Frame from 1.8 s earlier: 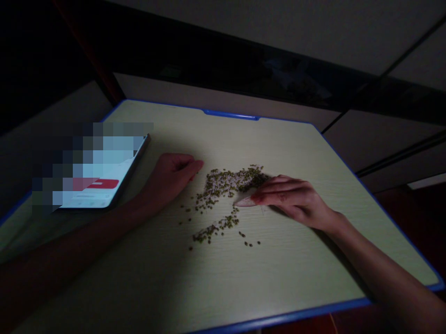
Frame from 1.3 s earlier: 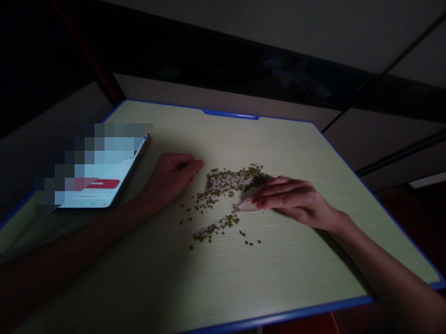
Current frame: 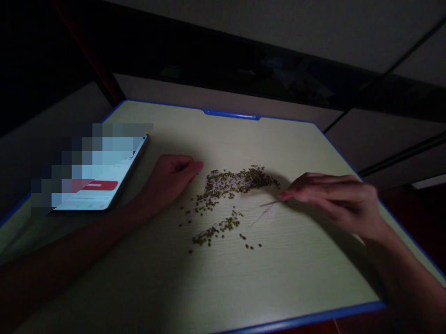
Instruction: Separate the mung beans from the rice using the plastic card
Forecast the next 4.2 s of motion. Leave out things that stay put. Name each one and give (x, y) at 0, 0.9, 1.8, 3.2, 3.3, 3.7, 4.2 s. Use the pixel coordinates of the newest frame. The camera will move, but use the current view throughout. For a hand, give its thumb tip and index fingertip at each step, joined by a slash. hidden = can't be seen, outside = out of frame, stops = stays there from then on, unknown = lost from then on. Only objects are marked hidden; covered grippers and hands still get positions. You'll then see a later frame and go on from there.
clear pink plastic protractor: (275, 201) (289, 186) (292, 194) (315, 175) (315, 176) (288, 192) (268, 202)
right hand: (303, 201)/(290, 198) (293, 183)/(286, 179) (293, 193)/(285, 187) (316, 167)/(313, 160) (315, 172)/(311, 165) (289, 188)/(280, 182) (271, 198)/(261, 192)

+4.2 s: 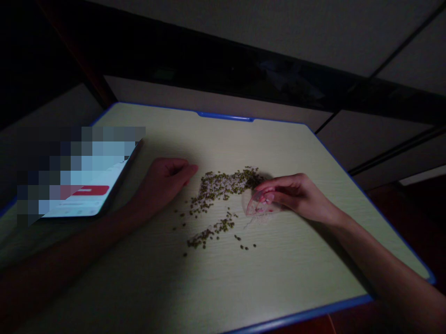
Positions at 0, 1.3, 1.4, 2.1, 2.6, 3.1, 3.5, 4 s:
clear pink plastic protractor: (262, 203) (255, 220) (257, 223) (270, 226) (280, 231) (291, 247) (286, 199) (284, 229)
small bunch of white rice grains: (259, 217) hidden hidden (263, 228) (271, 233) (281, 245) (282, 253) (282, 253)
right hand: (265, 199)/(255, 193) (274, 218)/(259, 229) (276, 219)/(261, 233) (283, 223)/(276, 243) (292, 232)/(286, 250) (304, 249)/(294, 267) (292, 199)/(281, 196) (282, 227)/(273, 223)

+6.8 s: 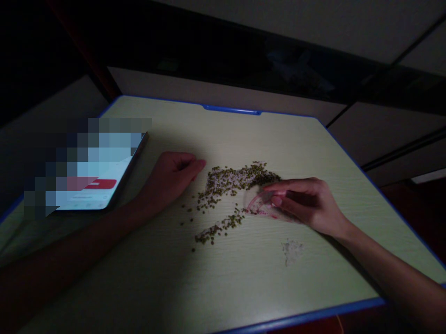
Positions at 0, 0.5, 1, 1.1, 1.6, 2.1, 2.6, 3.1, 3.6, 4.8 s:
clear pink plastic protractor: (268, 204) (267, 205) (268, 201) (269, 198) (268, 198) (268, 198) (264, 202) (261, 199) (262, 203) (266, 215)

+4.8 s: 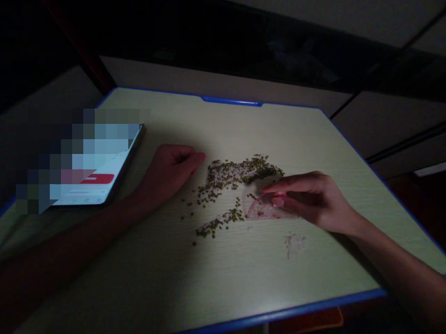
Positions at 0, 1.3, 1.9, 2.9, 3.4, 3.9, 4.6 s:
clear pink plastic protractor: (267, 208) (267, 203) (264, 201) (257, 198) (254, 197) (252, 196) (256, 201)
right hand: (274, 200)/(259, 196) (272, 200)/(258, 193) (270, 197)/(257, 189) (265, 194)/(252, 187) (263, 194)/(247, 186) (260, 193)/(247, 184) (264, 194)/(247, 192)

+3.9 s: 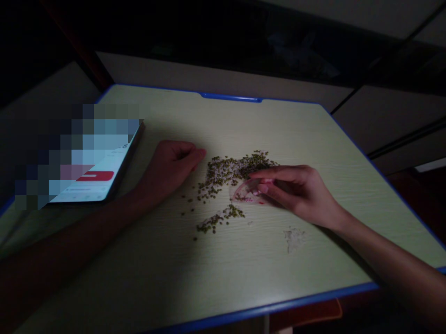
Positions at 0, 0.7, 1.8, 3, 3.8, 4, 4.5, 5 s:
clear pink plastic protractor: (252, 192) (256, 196) (264, 212) (263, 201) (262, 209) (261, 211) (263, 203) (261, 201)
right hand: (260, 188)/(246, 180) (264, 190)/(247, 188) (268, 205)/(252, 204) (268, 195)/(253, 191) (267, 202)/(252, 199) (266, 204)/(251, 201) (268, 198)/(253, 193) (266, 195)/(251, 187)

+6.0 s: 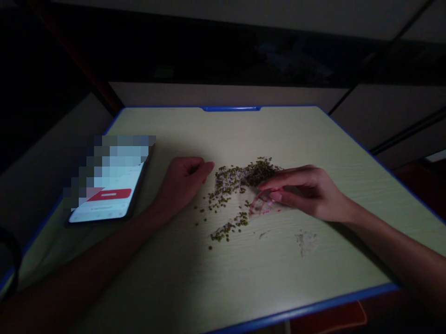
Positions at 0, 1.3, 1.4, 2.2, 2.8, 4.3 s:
clear pink plastic protractor: (268, 204) (265, 220) (263, 218) (256, 203) (264, 212) (262, 206)
right hand: (271, 196)/(257, 195) (269, 210)/(253, 208) (267, 209)/(253, 207) (263, 197)/(248, 192) (268, 204)/(253, 203) (266, 200)/(252, 198)

